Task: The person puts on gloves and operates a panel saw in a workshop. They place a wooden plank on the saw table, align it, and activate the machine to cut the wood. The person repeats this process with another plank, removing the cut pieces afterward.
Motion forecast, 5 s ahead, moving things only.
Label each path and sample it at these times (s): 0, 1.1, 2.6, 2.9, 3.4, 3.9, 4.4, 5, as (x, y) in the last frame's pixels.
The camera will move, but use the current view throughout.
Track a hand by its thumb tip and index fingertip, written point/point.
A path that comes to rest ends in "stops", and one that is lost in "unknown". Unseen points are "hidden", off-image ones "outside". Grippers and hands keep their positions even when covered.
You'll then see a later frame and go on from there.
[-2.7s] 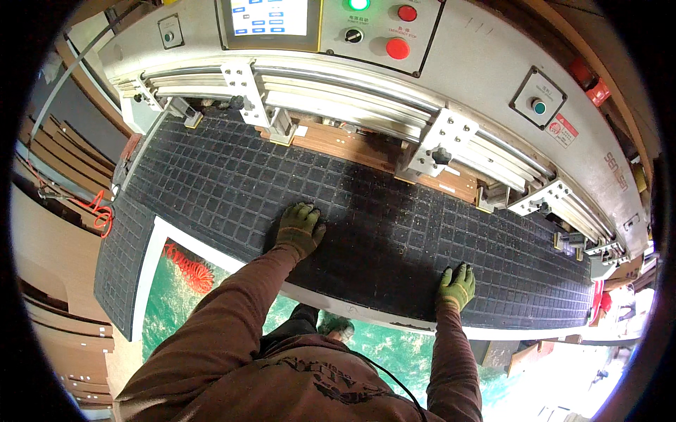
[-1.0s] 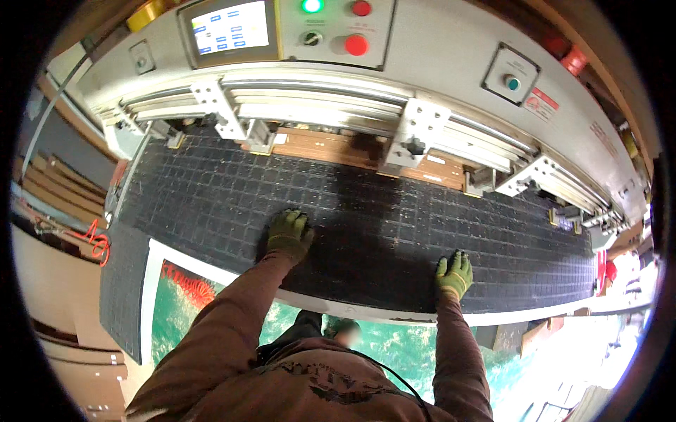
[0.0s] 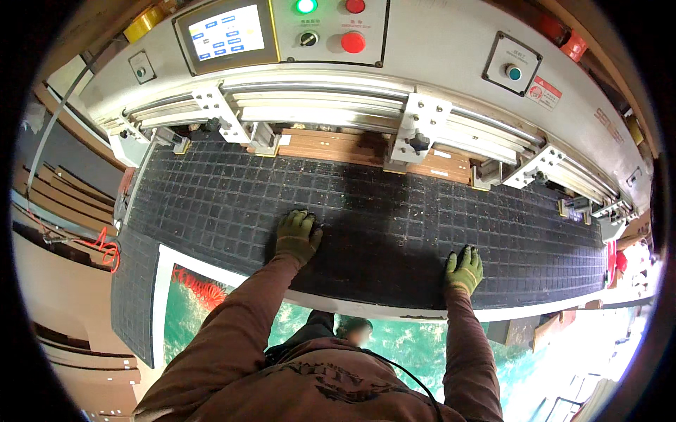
long brown wooden plank: (370, 139) (370, 139) (373, 211) (376, 220) (374, 221) (390, 234) (468, 327) (429, 342)
long brown wooden plank: (369, 150) (369, 150) (390, 234) (403, 258) (421, 290) stops
long brown wooden plank: (367, 159) (367, 159) (372, 223) (374, 233) (365, 238) stops
left hand: (318, 233)/(311, 216) (348, 197)/(349, 182) (342, 212)/(335, 200) (348, 230)/(341, 205) (342, 226)/(336, 206) (341, 235)/(344, 225) (340, 306)/(342, 307) (408, 314)/(391, 291)
right hand: (452, 255)/(469, 247) (451, 261)/(468, 251) (378, 272)/(386, 265) (380, 285)/(389, 271) (380, 286)/(390, 271) (423, 287)/(450, 268) (429, 335)/(457, 325) (426, 321)/(446, 304)

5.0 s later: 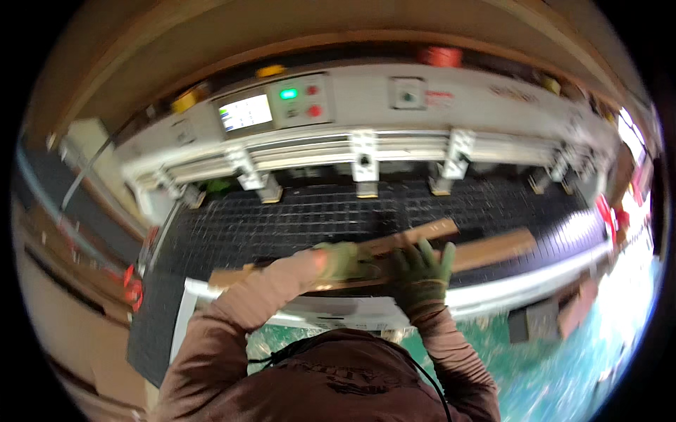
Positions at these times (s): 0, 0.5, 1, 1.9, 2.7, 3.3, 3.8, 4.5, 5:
long brown wooden plank: (389, 270) (304, 154) (381, 63) (342, 220) (371, 197) (354, 190) (336, 182) stops
long brown wooden plank: (380, 245) (380, 245) (380, 245) (380, 245) (380, 245) (380, 245) (328, 229) (337, 199) (341, 190)
left hand: (379, 274)/(366, 269) (386, 264)/(386, 234) (379, 227)/(357, 178) (334, 237)/(341, 218) (330, 208)/(324, 198) (336, 203)/(328, 190) (325, 282)/(324, 257) (323, 231)/(326, 213) (325, 217)/(326, 194)
right hand: (393, 272)/(399, 249) (410, 219)/(419, 194) (349, 222)/(351, 207) (418, 275)/(429, 269) stops

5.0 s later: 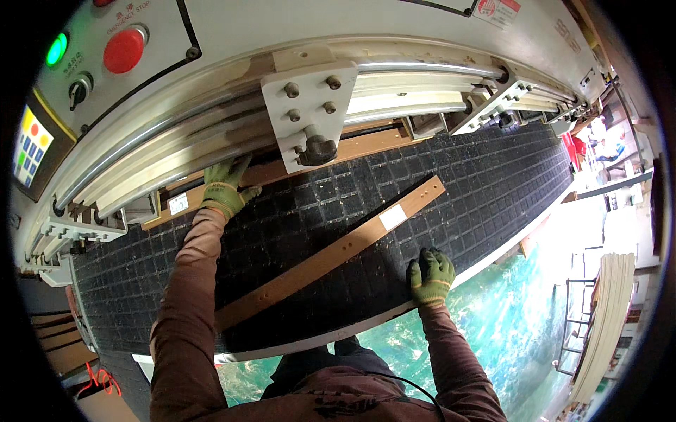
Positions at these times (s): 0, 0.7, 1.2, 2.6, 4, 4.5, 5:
long brown wooden plank: (277, 171) (261, 168) (275, 158) (275, 162) hidden hidden hidden
long brown wooden plank: (334, 256) (334, 256) (334, 256) (296, 180) (266, 167) stops
left hand: (254, 192)/(246, 154) (255, 177)/(250, 151) (261, 181)/(253, 154) (262, 204)/(258, 173) (247, 180)/(250, 156) (247, 175)/(246, 165) (249, 193)/(245, 175)

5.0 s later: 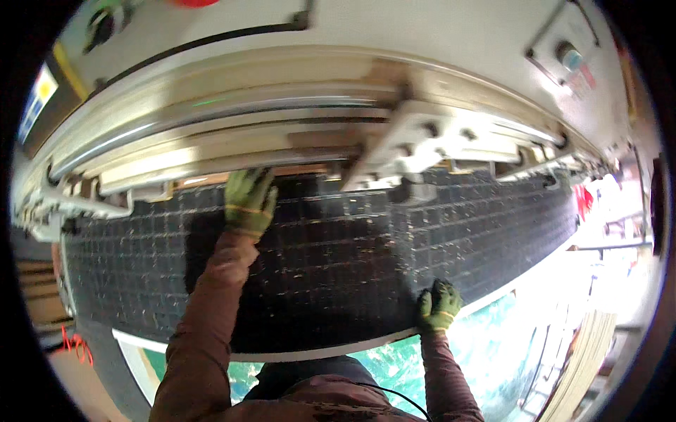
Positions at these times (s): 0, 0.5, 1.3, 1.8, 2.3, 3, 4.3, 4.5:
long brown wooden plank: (301, 170) (296, 167) (301, 168) (310, 165) (303, 161) (317, 157) (305, 161) (304, 160)
left hand: (272, 190)/(272, 171) (274, 188)/(271, 163) (278, 191)/(272, 163) (282, 187)/(273, 160) (276, 179)/(271, 154) (290, 175)/(284, 148) (266, 174)/(271, 154) (267, 173)/(271, 154)
right hand: (426, 295)/(438, 284) (422, 295)/(435, 286) (424, 294)/(436, 284) (427, 293)/(439, 284) (423, 292)/(435, 282) (550, 123)/(568, 96) (531, 85)/(551, 48) (531, 85)/(552, 49)

